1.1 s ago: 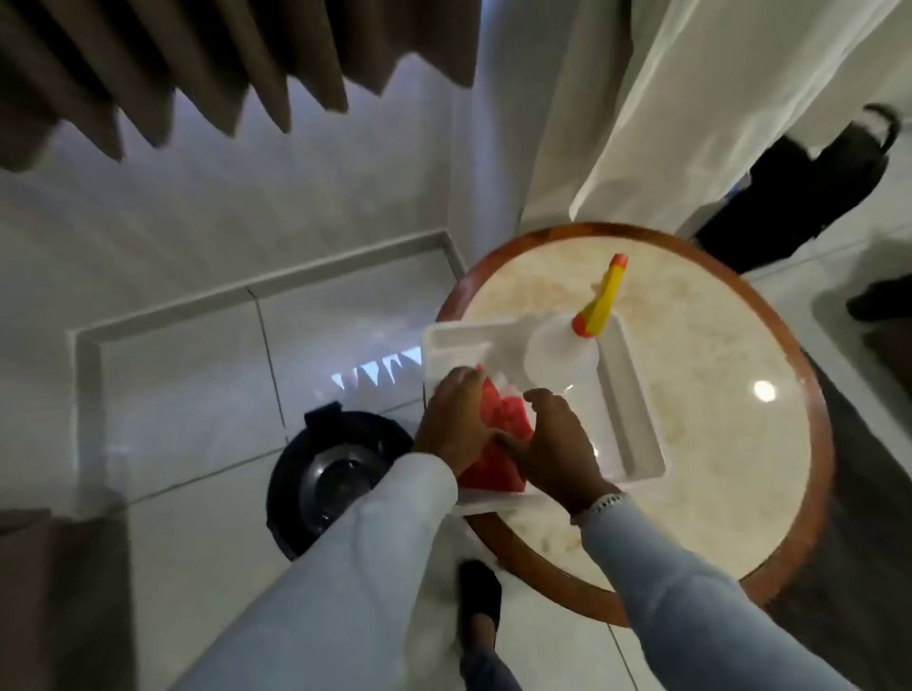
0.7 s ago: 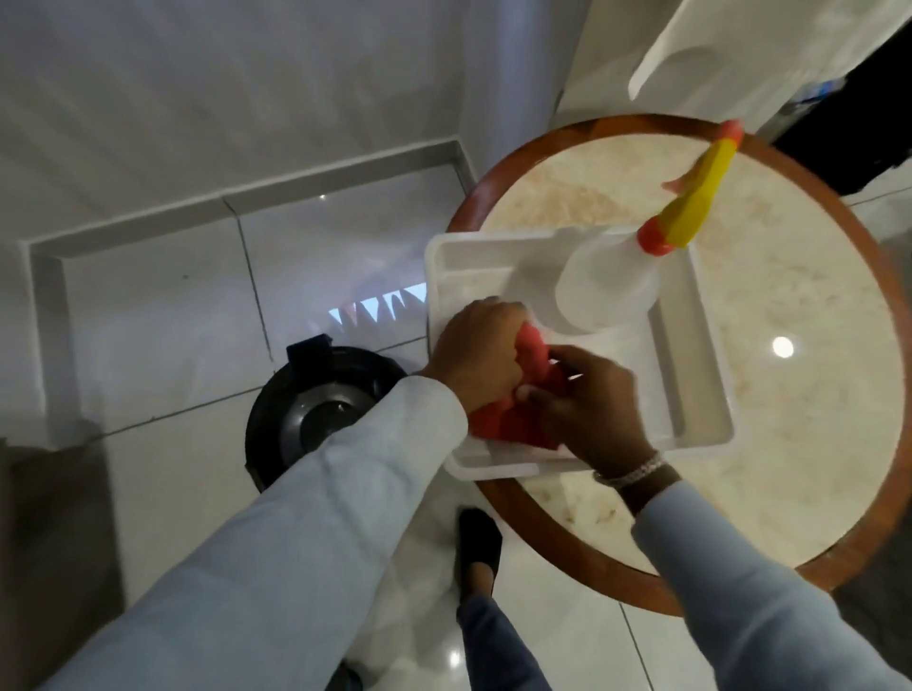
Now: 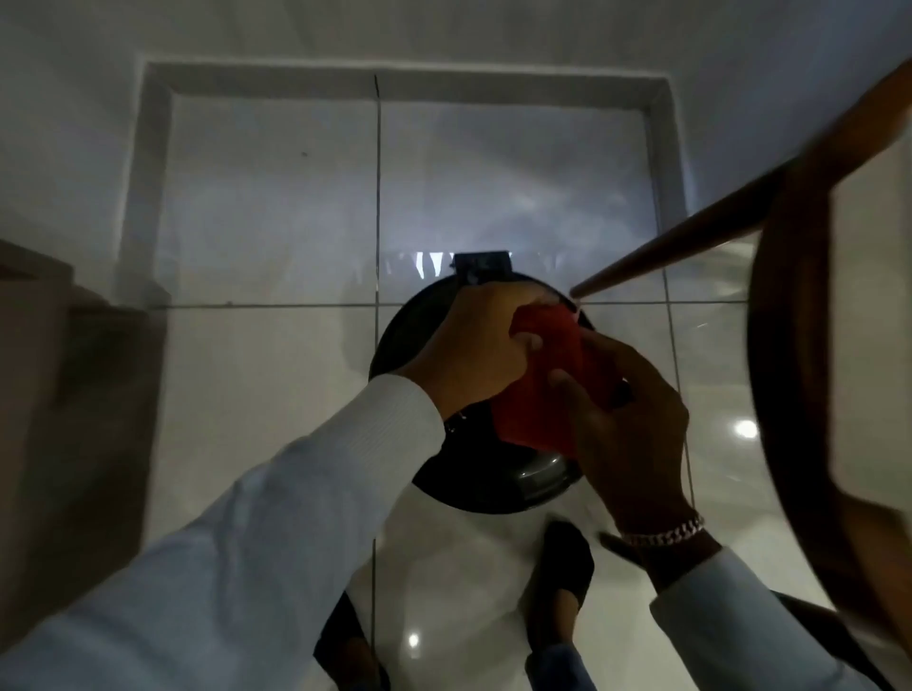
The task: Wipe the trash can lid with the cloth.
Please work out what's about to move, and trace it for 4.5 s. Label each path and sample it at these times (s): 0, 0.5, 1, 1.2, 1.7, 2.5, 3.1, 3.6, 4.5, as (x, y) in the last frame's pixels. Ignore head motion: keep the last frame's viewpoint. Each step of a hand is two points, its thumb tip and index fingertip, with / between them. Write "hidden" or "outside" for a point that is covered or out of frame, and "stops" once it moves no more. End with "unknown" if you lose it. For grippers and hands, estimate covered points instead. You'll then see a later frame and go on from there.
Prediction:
red cloth: (544, 382) (515, 356) (532, 334) (522, 379) (534, 349) (496, 414) (440, 414) (450, 329) (491, 412)
left hand: (541, 334)/(562, 293) (437, 349)/(432, 303) (434, 346)/(434, 303) (433, 343)/(431, 303) (436, 346)/(436, 303) (430, 337)/(425, 298) (495, 456)/(461, 394) (491, 364)/(482, 290) (466, 422)/(468, 399)
right hand: (550, 371)/(583, 329) (483, 374)/(495, 328) (504, 330)/(524, 294) (492, 397)/(503, 357) (502, 352)/(523, 315) (558, 347)/(558, 306) (549, 362)/(546, 317) (546, 368)/(545, 320) (497, 427)/(555, 363)

